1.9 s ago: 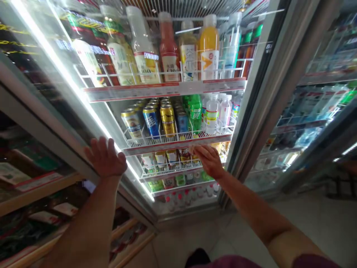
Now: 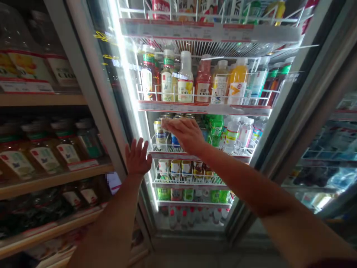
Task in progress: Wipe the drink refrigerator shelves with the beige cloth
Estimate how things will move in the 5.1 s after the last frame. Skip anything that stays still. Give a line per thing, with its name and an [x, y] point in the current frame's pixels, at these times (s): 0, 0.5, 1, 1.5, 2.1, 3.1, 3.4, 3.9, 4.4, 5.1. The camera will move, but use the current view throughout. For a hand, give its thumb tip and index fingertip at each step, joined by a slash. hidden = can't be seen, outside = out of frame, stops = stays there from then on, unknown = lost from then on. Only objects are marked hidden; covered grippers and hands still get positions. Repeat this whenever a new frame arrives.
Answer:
beige cloth: [166, 124] [145, 103] [167, 72] [188, 63] [189, 74] [224, 85] [291, 69] [275, 71] [238, 42] [178, 109]
left hand: [150, 153]/[147, 142] [149, 154]/[146, 141] [148, 153]/[144, 142] [149, 138]/[144, 121] [145, 68]/[127, 43] [145, 68]/[128, 43] [144, 68]/[128, 45] [146, 67]/[129, 44] [145, 61]/[142, 61] [145, 67]/[130, 46]
right hand: [174, 132]/[163, 125] [156, 113]/[143, 105] [181, 87]/[163, 78] [199, 78]/[186, 61] [206, 78]/[188, 67] [235, 98]/[224, 83] [273, 90]/[283, 65] [264, 95]/[271, 71] [236, 72]/[234, 45] [191, 112]/[175, 106]

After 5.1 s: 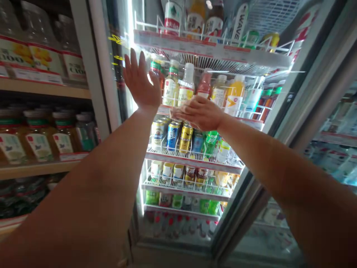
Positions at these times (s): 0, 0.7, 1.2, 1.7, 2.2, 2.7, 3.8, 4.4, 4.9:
beige cloth: [176, 114] [194, 77] [170, 122] [167, 131] [202, 126] [226, 131] [193, 104] [171, 102] [196, 106]
left hand: [151, 73]/[140, 54] [152, 108]/[145, 89] stops
right hand: [187, 118]/[173, 111] [197, 95]/[192, 78] [181, 126]/[168, 120] [177, 135]/[165, 129] [213, 132]/[200, 125] [236, 137]/[225, 129] [198, 119]/[190, 108] [175, 116]/[165, 105] [197, 120]/[189, 108]

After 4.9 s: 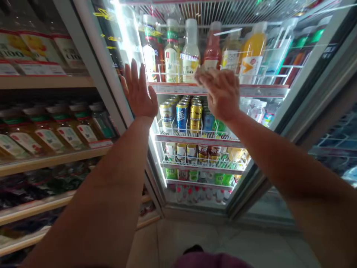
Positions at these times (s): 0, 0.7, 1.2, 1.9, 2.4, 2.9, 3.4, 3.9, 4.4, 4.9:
beige cloth: [202, 75] [207, 119] [184, 125] [173, 128] [193, 138] [241, 131] [278, 123] [272, 117] [237, 120] [198, 122]
left hand: [153, 87]/[143, 64] [151, 88]/[143, 68] [156, 128]/[151, 115] [155, 131]/[150, 119] [155, 137]/[149, 125] [156, 136]/[149, 125] [156, 138]/[149, 126] [158, 138]/[150, 128] [157, 138]/[150, 128] [168, 140]/[167, 130]
right hand: [205, 93]/[194, 79] [216, 128]/[206, 119] [192, 134]/[182, 124] [184, 137]/[173, 126] [202, 147]/[194, 138] [241, 141]/[240, 132] [264, 137]/[273, 125] [263, 133]/[268, 119] [233, 136]/[234, 123] [201, 137]/[197, 125]

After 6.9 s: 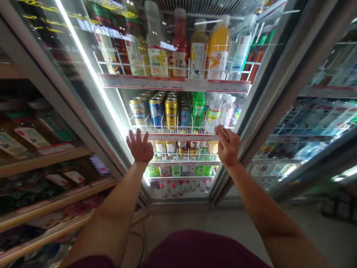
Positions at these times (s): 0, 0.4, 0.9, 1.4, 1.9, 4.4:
beige cloth: [219, 130] [228, 129] [214, 128] [176, 129] [169, 133] outside
right hand: [217, 142]/[214, 133] [230, 139]/[224, 134] [216, 139]/[212, 131] [181, 140]/[174, 132] [174, 144]/[167, 136] outside

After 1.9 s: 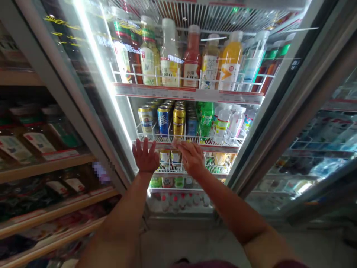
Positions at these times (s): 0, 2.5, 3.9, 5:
beige cloth: [177, 143] outside outside outside
right hand: [181, 155]/[175, 146] outside outside outside

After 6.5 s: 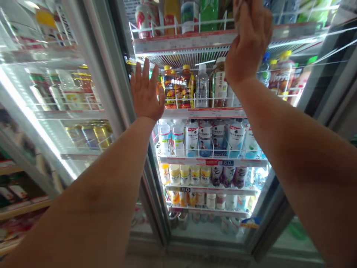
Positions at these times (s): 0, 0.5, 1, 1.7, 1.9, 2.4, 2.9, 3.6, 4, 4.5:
beige cloth: [239, 9] [237, 20] [224, 14] [194, 65] [226, 54] [261, 35] [278, 30] [252, 55] [272, 70] [306, 72]
right hand: [237, 27]/[231, 5] [237, 32]/[232, 11] [224, 43]/[216, 17] [203, 78]/[184, 69] [238, 61]/[222, 51] [235, 73]/[227, 63] [279, 52]/[267, 32] [264, 66]/[250, 51] [284, 81]/[271, 68] [309, 87]/[296, 73]

